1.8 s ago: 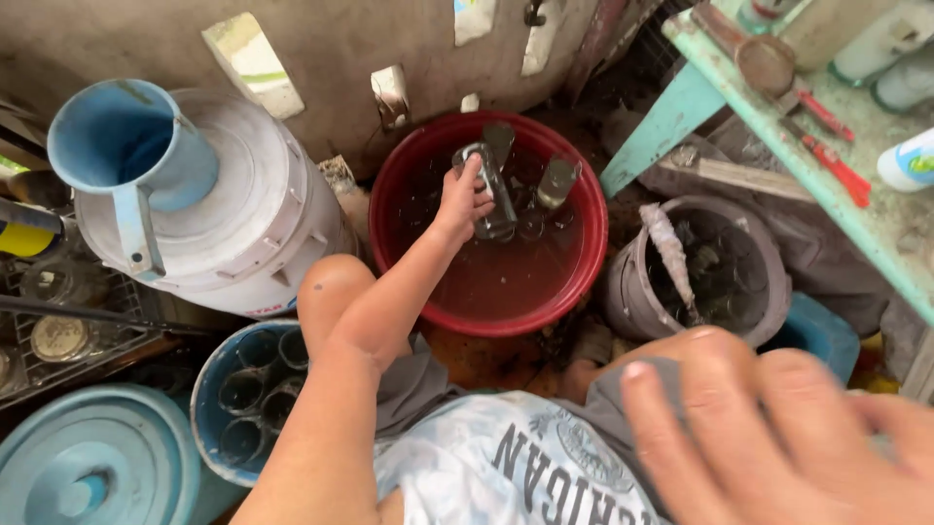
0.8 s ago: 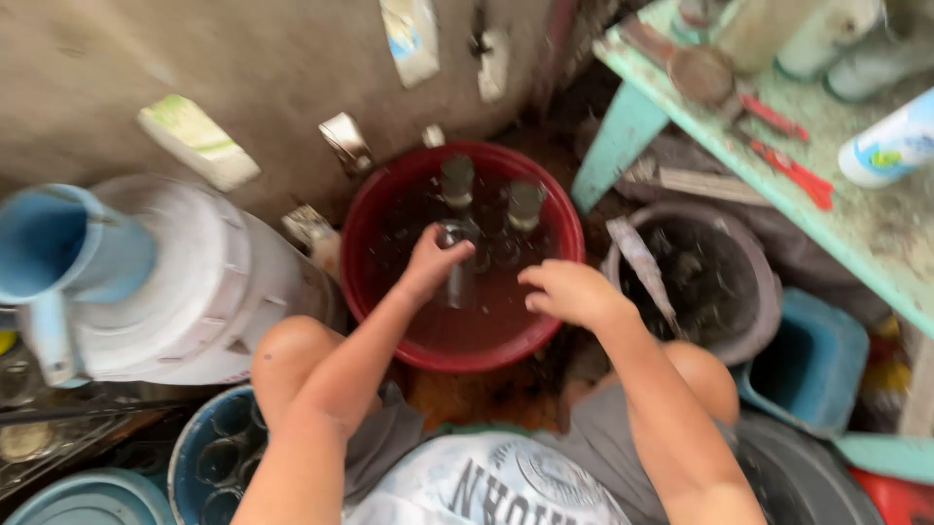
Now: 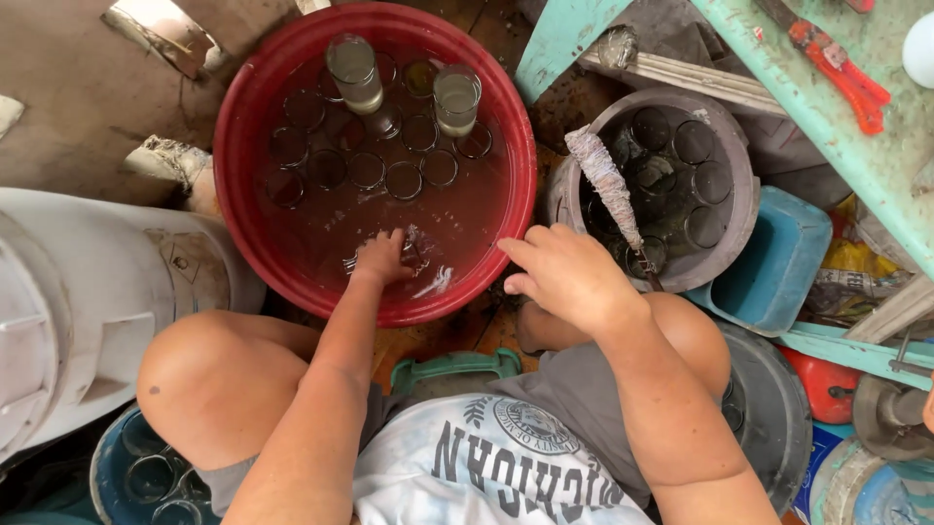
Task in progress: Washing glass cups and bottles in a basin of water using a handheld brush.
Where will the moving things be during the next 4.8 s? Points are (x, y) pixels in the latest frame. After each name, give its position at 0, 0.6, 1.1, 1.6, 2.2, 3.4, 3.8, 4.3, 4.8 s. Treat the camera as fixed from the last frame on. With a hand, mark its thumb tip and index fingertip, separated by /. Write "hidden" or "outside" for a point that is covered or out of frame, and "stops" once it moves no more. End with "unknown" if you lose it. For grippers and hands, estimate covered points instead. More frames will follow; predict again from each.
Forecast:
clear drinking glass: (397, 258) (393, 248) (407, 222) (377, 171) (346, 191) (456, 193) (488, 158) (478, 161) (461, 173)
left hand: (412, 274)/(399, 238) (415, 267)/(415, 231) (424, 223)/(372, 189) (375, 181)/(308, 136) (376, 190)/(294, 113) (462, 231)/(437, 125) (433, 210)/(376, 112) (368, 161)/(425, 156) (384, 174)/(404, 152)
right hand: (504, 287)/(506, 250) (492, 288)/(497, 258) (485, 236)/(487, 205) (418, 222)/(407, 198) (456, 192)/(433, 157) (439, 224)/(459, 148) (542, 153)/(565, 89) (538, 165)/(552, 90) (511, 216)/(525, 104)

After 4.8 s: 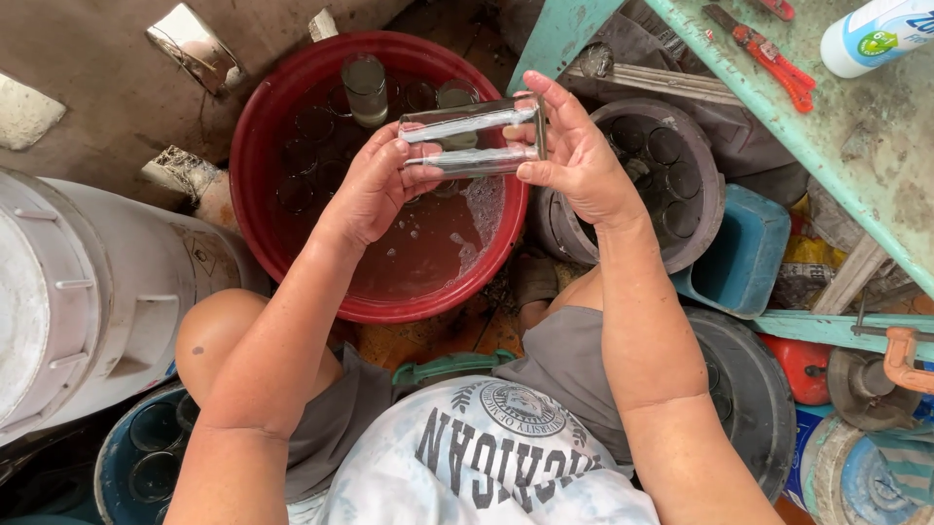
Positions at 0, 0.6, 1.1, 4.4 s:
clear drinking glass: (473, 139) (468, 135) (467, 137) (615, 372)
left hand: (407, 140)/(420, 129) (406, 140)/(415, 119) (404, 146)/(408, 108) (368, 215)/(356, 236)
right hand: (518, 167)/(527, 77) (521, 150)/(530, 82) (589, 106)/(522, 88) (584, 403)/(620, 392)

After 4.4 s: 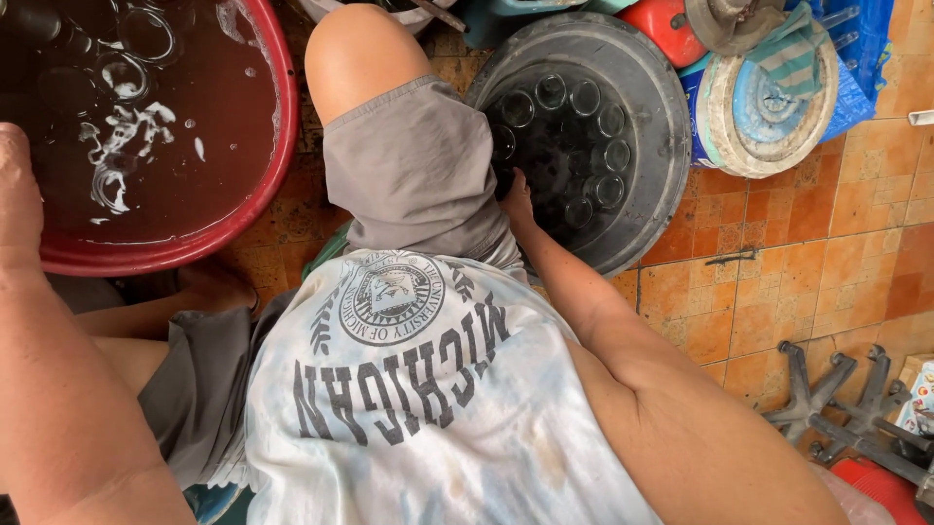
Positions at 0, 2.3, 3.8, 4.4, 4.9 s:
left hand: (4, 139)/outside (77, 132)/(48, 115) (126, 168)/(107, 150) (177, 199)/(158, 188) (164, 108)/(119, 81)

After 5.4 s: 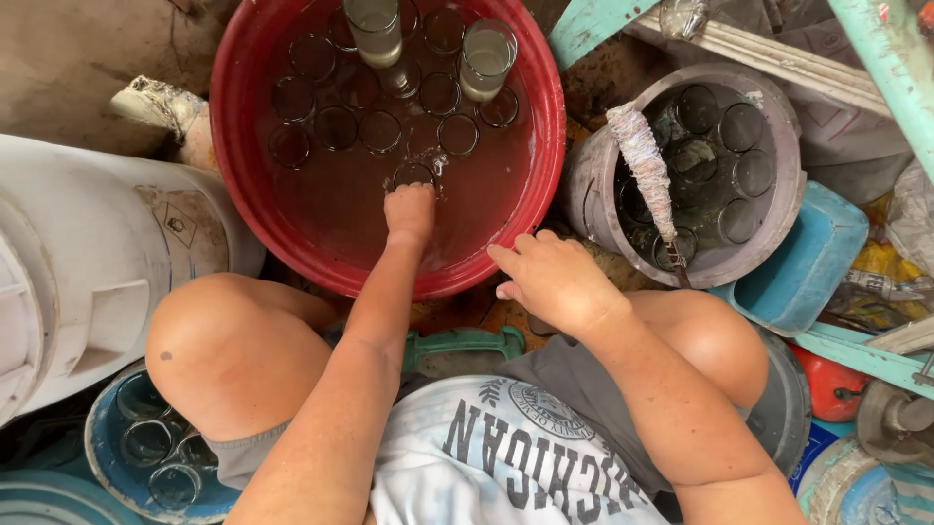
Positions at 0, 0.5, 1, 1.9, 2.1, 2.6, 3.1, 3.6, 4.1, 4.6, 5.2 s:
clear drinking glass: (413, 184) (442, 206) (476, 231) (418, 190) (422, 186) (397, 179) (380, 189) (385, 184) (385, 175) (391, 185) (397, 188)
red-orange utility knife: outside outside outside outside outside outside (905, 2) (669, 108) (464, 191) (462, 203) (465, 204)
left hand: (422, 200)/(424, 200) (416, 201)/(425, 200) (431, 215)/(434, 218) (414, 168)/(410, 161) (392, 165)/(426, 161) (375, 155)/(410, 163) (342, 163)/(389, 172) (333, 157)/(392, 168) (329, 145)/(388, 161) (337, 149)/(398, 172) (347, 150)/(403, 175)
right hand: (497, 292)/(494, 252) (519, 277)/(520, 244) (515, 221)/(527, 190) (457, 264)/(459, 201) (483, 238)/(474, 208) (522, 208)/(522, 215) outside (686, 162)/(694, 152) (484, 234)/(461, 220) (467, 240)/(446, 228) (469, 242)/(447, 227)

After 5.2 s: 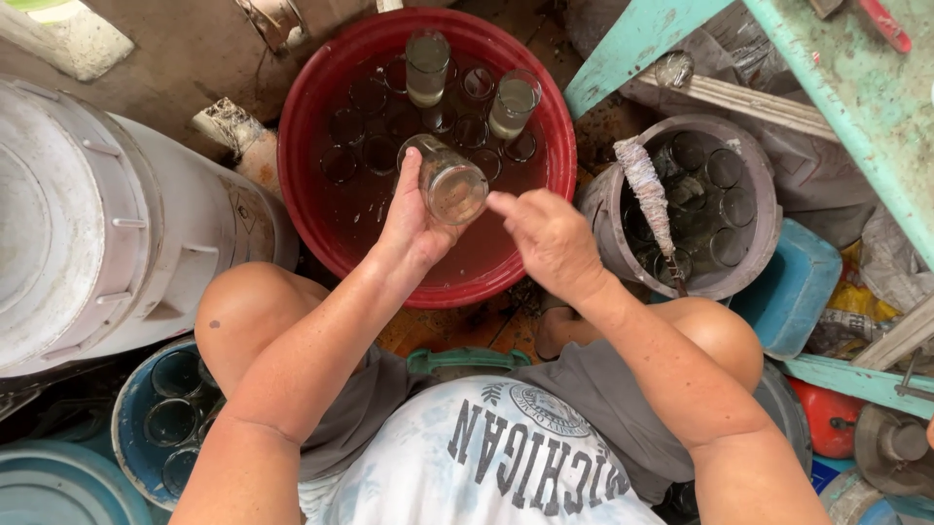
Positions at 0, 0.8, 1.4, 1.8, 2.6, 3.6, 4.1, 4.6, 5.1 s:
clear drinking glass: (444, 179) (445, 183) (445, 181) (444, 167) (488, 202) stops
red-orange utility knife: (496, 203) (482, 215) (493, 205) (510, 215) (545, 188) (556, 169) (548, 181) (544, 188) (540, 192)
left hand: (414, 138)/(450, 169) (419, 143)/(454, 174) (419, 142)/(454, 174) (429, 144)/(445, 154) (461, 162)/(515, 170) (467, 161)/(515, 181) (474, 165)/(506, 170) (477, 169)/(498, 161) (478, 166)/(506, 166)
right hand: (506, 218)/(490, 201) (485, 229)/(469, 214) (497, 220)/(481, 201) (517, 223)/(503, 206) (551, 207)/(534, 186) (570, 190)/(556, 169) (557, 201)/(541, 180) (553, 205)/(537, 188) (550, 212)/(533, 192)

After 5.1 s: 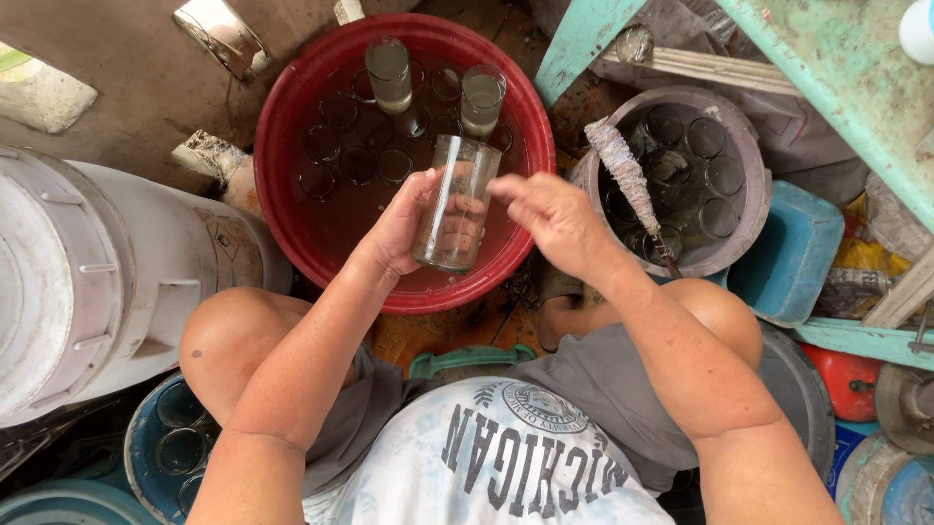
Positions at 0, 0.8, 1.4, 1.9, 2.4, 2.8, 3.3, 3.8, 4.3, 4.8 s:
clear drinking glass: (455, 204) (460, 202) (463, 205) (453, 188) (456, 185) (457, 190) (456, 186) (459, 186) (460, 191) (466, 197)
red-orange utility knife: (496, 188) (505, 177) (507, 176) (483, 216) (474, 229) (489, 207) (489, 193) (489, 197) (478, 226) (499, 175)
right hand: (510, 207)/(490, 189) (523, 194)/(498, 178) (525, 193)/(504, 176) (501, 224)/(475, 211) (494, 236)/(468, 227) (507, 218)/(484, 208) (510, 207)/(494, 194) (509, 210)/(487, 199) (496, 233)/(466, 222) (517, 193)/(494, 182)

